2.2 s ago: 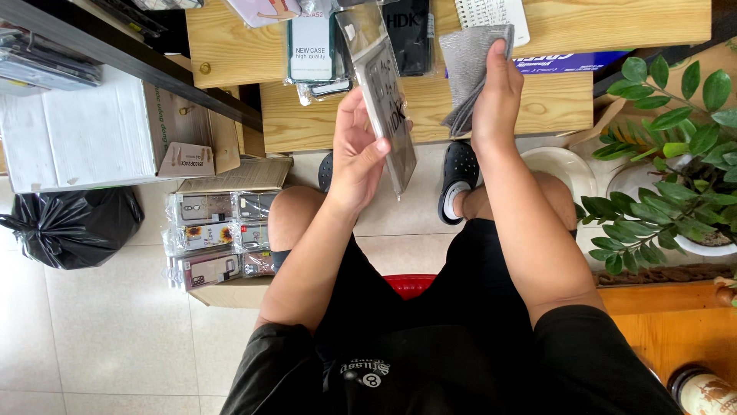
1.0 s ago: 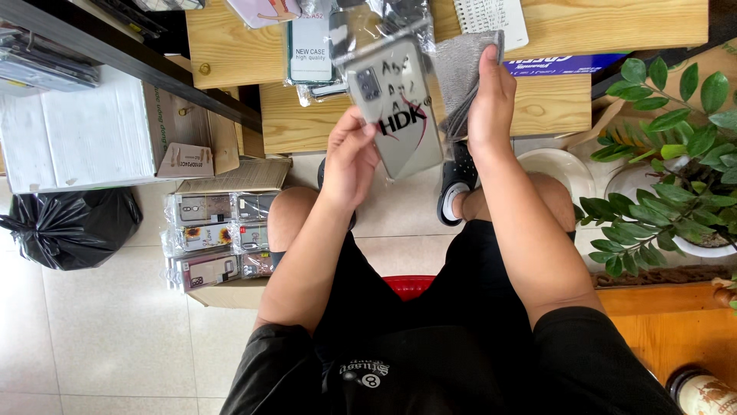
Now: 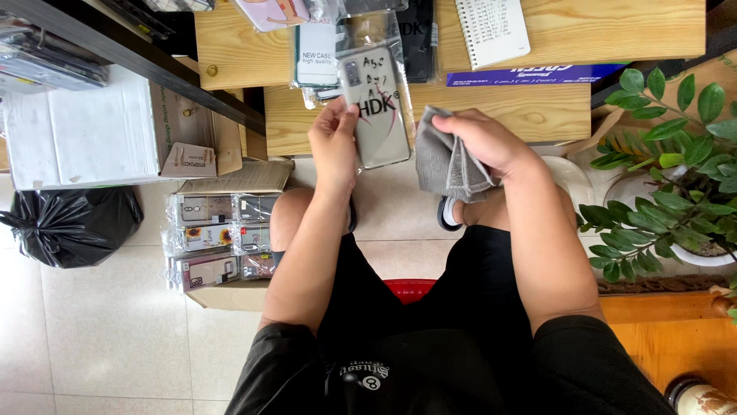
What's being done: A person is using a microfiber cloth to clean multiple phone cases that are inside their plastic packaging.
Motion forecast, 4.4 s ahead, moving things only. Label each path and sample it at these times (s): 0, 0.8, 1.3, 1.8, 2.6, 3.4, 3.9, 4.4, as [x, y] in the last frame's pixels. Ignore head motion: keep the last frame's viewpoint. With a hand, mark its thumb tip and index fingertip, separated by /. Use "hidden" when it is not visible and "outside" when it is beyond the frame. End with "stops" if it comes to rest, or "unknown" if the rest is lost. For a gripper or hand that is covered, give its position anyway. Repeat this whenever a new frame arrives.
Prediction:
gray microfiber cloth: [447, 159] [422, 91] [435, 87] [402, 117] [427, 109] [475, 70] [454, 83] [466, 81]
clear HDK phone case in plastic bag: [375, 106] [404, 26] stops
green-edged phone case in plastic bag: [316, 44] [316, 44] [316, 44] [316, 44] [320, 44] [423, 89] [402, 114] [393, 109]
left hand: [353, 107]/[354, 99] [406, 132]/[396, 108] [400, 125]/[388, 101] [390, 105]/[385, 105] [320, 80]/[314, 107] [429, 148]/[414, 111] [389, 128]/[386, 94] [374, 122]/[362, 77]
right hand: [435, 125]/[426, 138] [430, 49]/[439, 74] [449, 53]/[458, 82] [425, 96]/[415, 92] [410, 106]/[414, 97] [438, 70]/[443, 78] [409, 89]/[420, 104] [459, 83]/[458, 95]

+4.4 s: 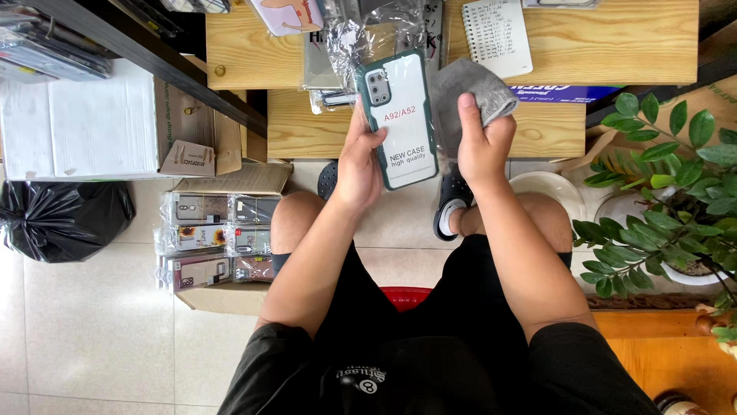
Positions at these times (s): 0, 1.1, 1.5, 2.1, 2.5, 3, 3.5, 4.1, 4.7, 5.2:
gray microfiber cloth: [472, 96] [372, 155] [396, 114] [422, 95] [418, 101] [442, 101] [395, 129] [419, 115] [397, 153] [395, 134]
green-edged phone case in plastic bag: [400, 119] [358, 101] [375, 100] [407, 153] [405, 151] [406, 147] [363, 122] [378, 129] [320, 103] [346, 110]
left hand: [380, 130]/[370, 86] [322, 102]/[327, 70] [364, 116]/[372, 85] [399, 134]/[421, 122] [397, 130]/[415, 116] [381, 124]/[400, 104] [320, 102]/[331, 77] [344, 105]/[355, 85] [284, 96]/[290, 81] [306, 96]/[316, 82]
right hand: [466, 97]/[464, 108] [371, 185]/[347, 166] [390, 140]/[381, 110] [407, 130]/[402, 98] [398, 131]/[405, 98] [436, 114]/[438, 75] [394, 153]/[388, 121] [419, 130]/[406, 98] [397, 153]/[382, 137] [396, 145]/[383, 122]

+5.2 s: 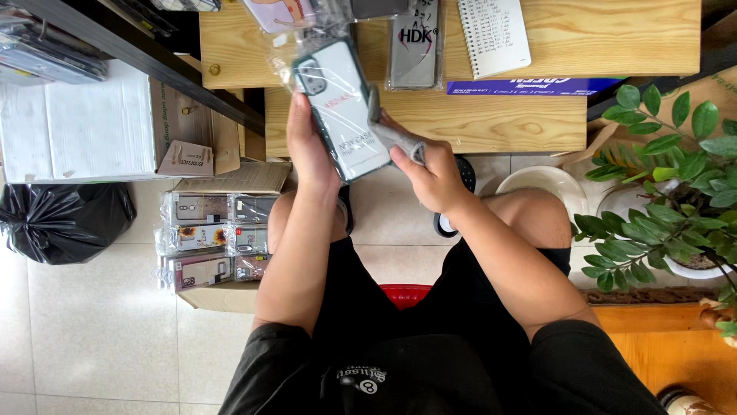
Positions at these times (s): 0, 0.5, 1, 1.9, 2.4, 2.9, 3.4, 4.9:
gray microfiber cloth: [391, 133] [412, 129] [400, 135] [442, 108] [369, 163] [416, 95] [388, 134] [355, 191]
green-edged phone case in plastic bag: [342, 110] [335, 94] [333, 83] [350, 106] [365, 119] [400, 158] [368, 137] [351, 145]
left hand: [302, 95]/[312, 81] [322, 94]/[328, 90] [324, 102]/[329, 101] [341, 98]/[338, 88] [333, 114]/[384, 109] [391, 137]/[398, 101] [342, 104]/[368, 82] [350, 113]/[345, 133]
right hand: [393, 144]/[379, 121] [418, 115]/[401, 119] [399, 134]/[387, 126] [435, 114]/[423, 129] [364, 209]/[346, 173] [414, 127]/[413, 81] [386, 163]/[372, 130] [359, 217]/[334, 210]

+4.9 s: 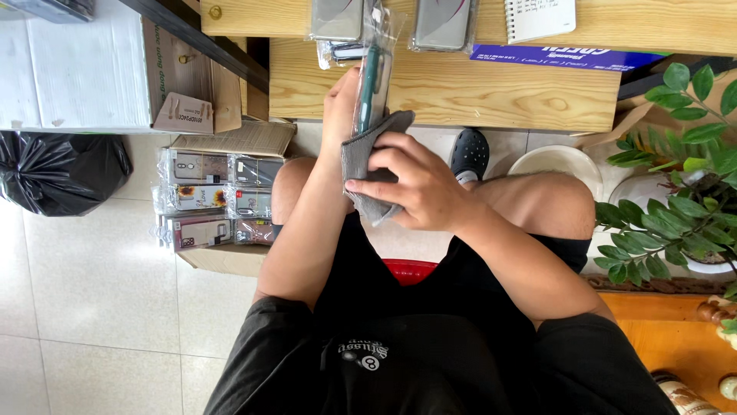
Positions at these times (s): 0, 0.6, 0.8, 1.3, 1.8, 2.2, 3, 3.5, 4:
gray microfiber cloth: [371, 164] [374, 178] [375, 177] [427, 120] [462, 103] [473, 82] [439, 87] [478, 82] [445, 100]
green-edged phone case in plastic bag: [367, 110] [365, 112] [367, 113] [403, 151] [422, 133] [419, 95] [410, 113] [431, 117] [427, 131]
left hand: [369, 72]/[361, 96] [354, 50]/[372, 74] [355, 52]/[375, 75] [417, 95]/[429, 67] [452, 139]/[439, 63] [424, 98]/[426, 62] [413, 120]/[419, 122] [422, 130]/[451, 78] [420, 146]/[450, 114]
right hand: [373, 193]/[347, 183] [378, 201]/[349, 193] [384, 193]/[354, 187] [431, 121]/[410, 96] [468, 91]/[464, 63] [475, 100]/[481, 69] [435, 115]/[429, 87] [480, 82]/[483, 49] [437, 95]/[422, 79]

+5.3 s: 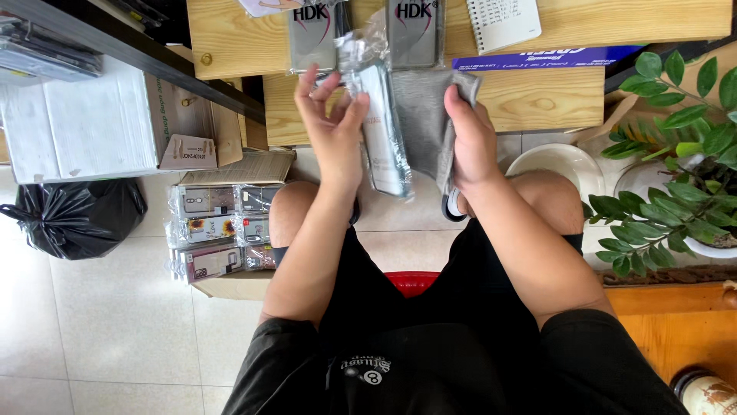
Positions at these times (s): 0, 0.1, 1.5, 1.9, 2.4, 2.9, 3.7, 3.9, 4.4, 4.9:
gray microfiber cloth: [428, 121] [417, 126] [371, 134] [399, 101] [378, 137] [412, 81] [424, 90] [431, 88] [397, 105] [439, 95]
green-edged phone case in plastic bag: [382, 127] [377, 130] [356, 89] [389, 129] [362, 91] [394, 134] [412, 153] [407, 146] [384, 139] [394, 133]
left hand: [365, 100]/[318, 71] [363, 98]/[371, 86] [325, 100]/[373, 83] [374, 116]/[399, 92] [322, 90]/[374, 70] [376, 112]/[394, 79] [413, 147]/[409, 92] [402, 142]/[397, 78] [390, 130]/[399, 131] [398, 123]/[393, 77]
right hand: [451, 90]/[435, 84] [441, 90]/[422, 94] [349, 184]/[333, 136] [383, 131]/[380, 81] [362, 179]/[349, 145] [401, 112]/[389, 76] [411, 113]/[402, 64] [433, 96]/[428, 59] [385, 139]/[376, 105] [439, 112]/[443, 76]

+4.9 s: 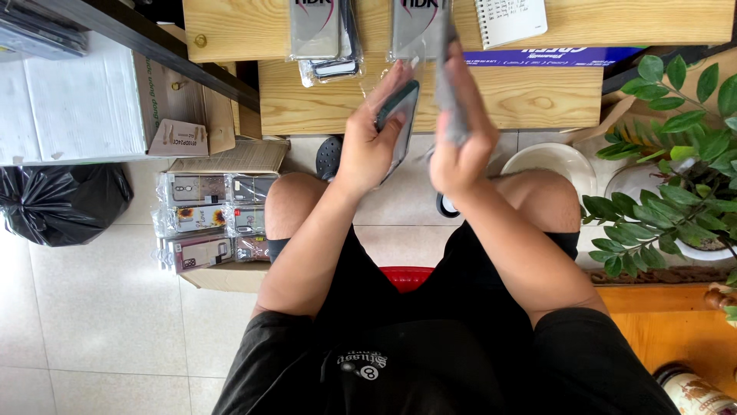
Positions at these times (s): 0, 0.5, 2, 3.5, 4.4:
gray microfiber cloth: [449, 86] [415, 101] [434, 112] [425, 96] [468, 75]
green-edged phone case in plastic bag: [397, 124] [405, 147] [353, 114] [360, 95] [408, 103]
left hand: [402, 114]/[399, 66] [411, 141]/[424, 132] [324, 80]/[305, 36] [386, 103]/[380, 58] [412, 128]/[415, 122]
right hand: [448, 104]/[454, 67] [417, 112]/[402, 71] [443, 86]/[433, 99] [422, 98]/[421, 67] [489, 78]/[489, 39]

